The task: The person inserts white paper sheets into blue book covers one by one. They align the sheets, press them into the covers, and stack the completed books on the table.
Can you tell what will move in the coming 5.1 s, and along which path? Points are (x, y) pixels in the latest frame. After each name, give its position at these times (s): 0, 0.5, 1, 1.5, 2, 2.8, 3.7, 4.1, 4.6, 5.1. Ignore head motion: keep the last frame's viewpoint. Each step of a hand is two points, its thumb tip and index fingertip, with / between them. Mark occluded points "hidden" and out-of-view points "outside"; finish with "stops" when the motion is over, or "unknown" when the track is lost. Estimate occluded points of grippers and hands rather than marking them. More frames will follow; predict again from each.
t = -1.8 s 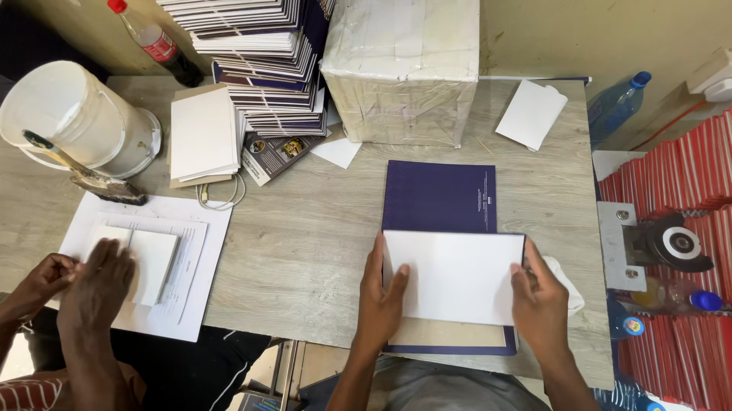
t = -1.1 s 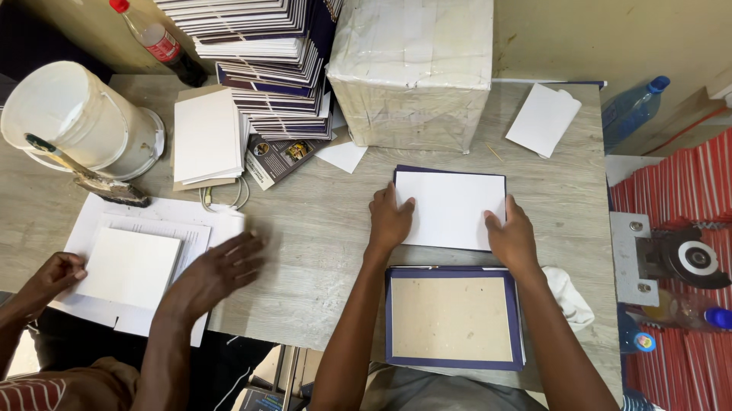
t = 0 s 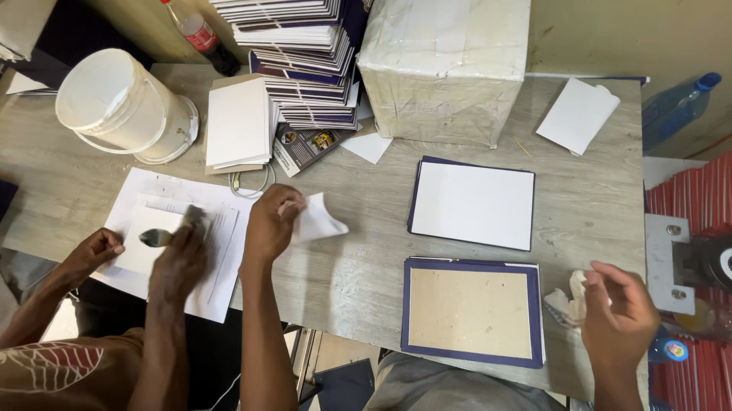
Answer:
white paper sheet: (313, 219) (475, 345) (477, 315) (479, 315) (491, 329) (486, 333) (480, 337) (484, 340) (470, 305) (468, 283)
blue book cover with cardboard inside: (471, 312) (471, 312) (471, 312) (491, 307) (507, 324) (500, 325) (488, 332) (486, 340) (461, 323) (465, 292)
left hand: (302, 210)/(303, 210) (462, 336)/(466, 345) (414, 287)/(398, 271) (424, 291)/(402, 266) (427, 293)/(423, 277) (411, 292)/(409, 314) (402, 292)/(397, 321) (408, 292)/(408, 314) (418, 330)/(421, 340) (418, 341)/(417, 318)
right hand: (593, 280)/(596, 272) (493, 360)/(493, 359) (529, 295)/(545, 286) (541, 304)/(554, 281) (565, 300)/(573, 291) (562, 304)/(566, 295) (553, 307)/(555, 308) (548, 301)/(550, 300) unknown

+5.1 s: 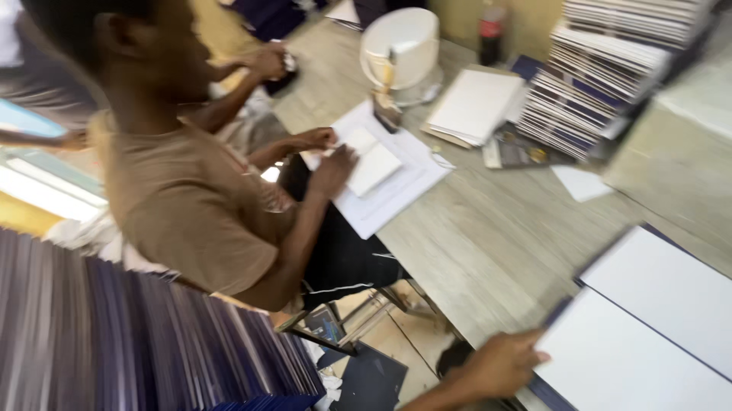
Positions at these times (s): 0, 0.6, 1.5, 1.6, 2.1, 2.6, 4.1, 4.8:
stack of blue book covers: (667, 289) (667, 289) (667, 289) (667, 289) (667, 289) (667, 289) (667, 289) outside
white paper sheet: (629, 363) (623, 376) (622, 382) (622, 382) (622, 382) (622, 382) hidden hidden
blue book cover with cardboard inside: (629, 363) (623, 376) (622, 382) (622, 382) (622, 382) (622, 382) (690, 316) hidden
white cloth rag: outside outside (726, 388) (729, 381) (610, 327) outside outside outside
left hand: (545, 364)/(554, 348) outside/(691, 377) (639, 399)/(622, 336) outside/(648, 384) outside (595, 392)/(623, 370) (605, 268)/(611, 259) (674, 257)/(670, 227)
right hand: (662, 402)/(680, 384) outside (715, 408)/outside (721, 389)/outside (556, 310)/(550, 321) outside outside outside

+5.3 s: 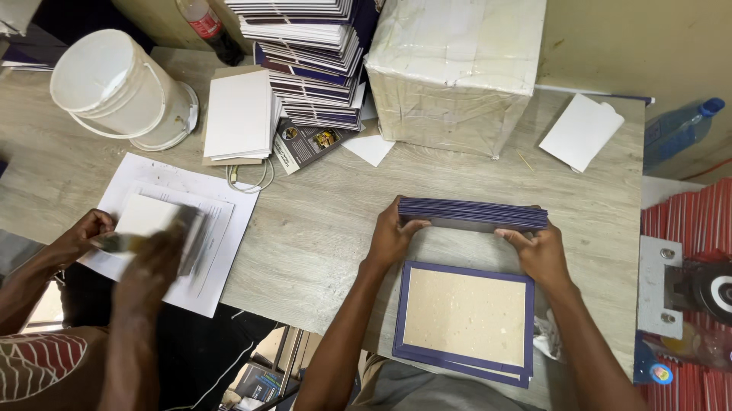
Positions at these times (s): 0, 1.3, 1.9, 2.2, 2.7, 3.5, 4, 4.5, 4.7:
stack of blue book covers: (474, 215) (475, 205) (463, 204) (456, 211) (477, 213) (492, 223) (474, 218) (487, 217) (488, 220)
left hand: (430, 225)/(420, 213) (462, 220)/(454, 198) (441, 221)/(431, 200) (440, 226)/(426, 196) (489, 221)/(478, 210) (480, 229)/(470, 218) (470, 230)/(459, 178) (473, 231)/(472, 211) (469, 230)/(468, 214)
right hand: (509, 245)/(522, 229) (485, 224)/(498, 204) (483, 224)/(496, 211) (479, 231)/(495, 216) (478, 246)/(484, 228) (510, 231)/(503, 201) (497, 231)/(507, 220) (510, 243)/(532, 214) (497, 240)/(509, 196)

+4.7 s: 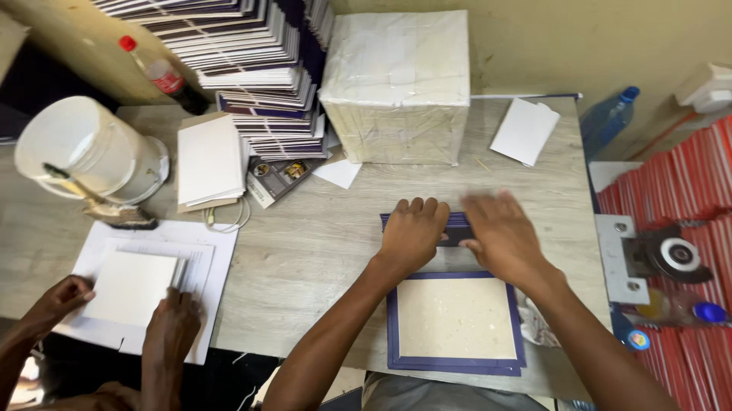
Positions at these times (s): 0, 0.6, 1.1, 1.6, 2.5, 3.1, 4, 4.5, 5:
stack of blue book covers: (454, 227) (443, 228) (444, 230) (447, 225) (442, 217) stops
left hand: (440, 239)/(435, 224) (423, 245)/(416, 229) (418, 247)/(401, 220) (418, 237)/(400, 225) (413, 195)/(389, 182) (433, 211)/(397, 186) (352, 233)/(353, 223) (264, 303)/(269, 289) (70, 398)/(62, 392)
right hand: (466, 244)/(468, 201) (467, 242)/(469, 228) (464, 244)/(471, 232) (471, 241)/(477, 223) (453, 206)/(457, 182) (446, 206)/(469, 177) (512, 241)/(520, 222) (552, 269)/(554, 271) unknown

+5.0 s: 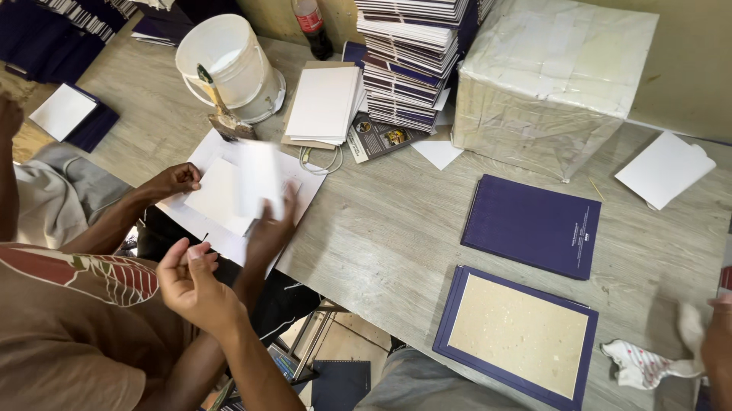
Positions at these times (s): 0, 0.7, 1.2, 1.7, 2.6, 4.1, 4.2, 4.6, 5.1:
white paper sheet: (260, 179) (356, 223) (489, 328) (531, 346) (528, 346) (528, 342) (528, 341) (527, 344) (525, 347)
left hand: (196, 254)/(190, 247) (341, 202)/(340, 205) (467, 316)/(472, 308) (469, 295)/(464, 301) (468, 291)/(460, 281) (477, 302)/(467, 284) (477, 301)/(467, 284) (477, 305)/(464, 283) (473, 312)/(458, 280)

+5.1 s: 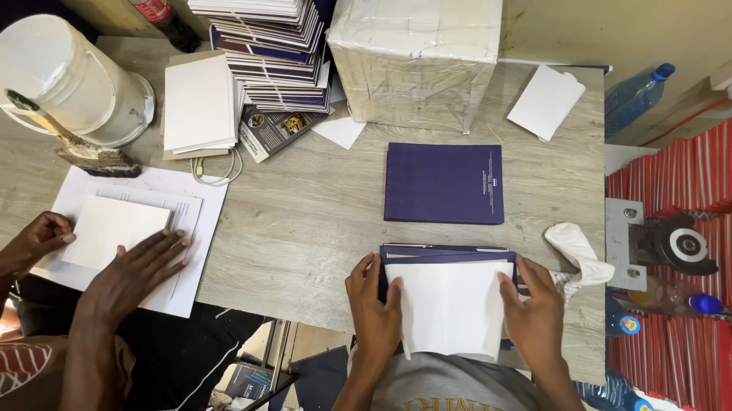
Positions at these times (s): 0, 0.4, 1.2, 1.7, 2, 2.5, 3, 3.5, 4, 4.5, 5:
white paper sheet: (450, 307) (447, 307) (458, 317) (458, 322) (449, 313) (452, 282) (443, 288) stops
blue book cover with cardboard inside: (447, 299) (448, 300) (457, 310) (457, 315) (449, 308) (451, 282) (443, 288) stops
white cloth rag: (578, 259) (578, 259) (578, 259) (578, 259) (578, 259) (578, 259) (578, 259) (510, 239) (492, 242) (351, 372) (466, 299)
left hand: (397, 287)/(377, 260) (392, 284)/(372, 263) (389, 289)/(384, 299) (380, 287)/(386, 297) (371, 278)/(376, 274) (396, 305)/(389, 273) (479, 306)/(456, 258) (480, 306)/(440, 256) (503, 369)/(478, 309) (496, 375)/(477, 308) (345, 263)/(378, 250)
right hand: (502, 285)/(520, 263) (510, 283)/(525, 267) (535, 275)/(532, 277) (538, 283)/(532, 290) (514, 295)/(506, 299) (514, 332)/(508, 327) (540, 306)/(553, 313) (495, 250)/(510, 256) (472, 254)/(482, 251) (376, 380)/(384, 374) (435, 320)/(450, 320)

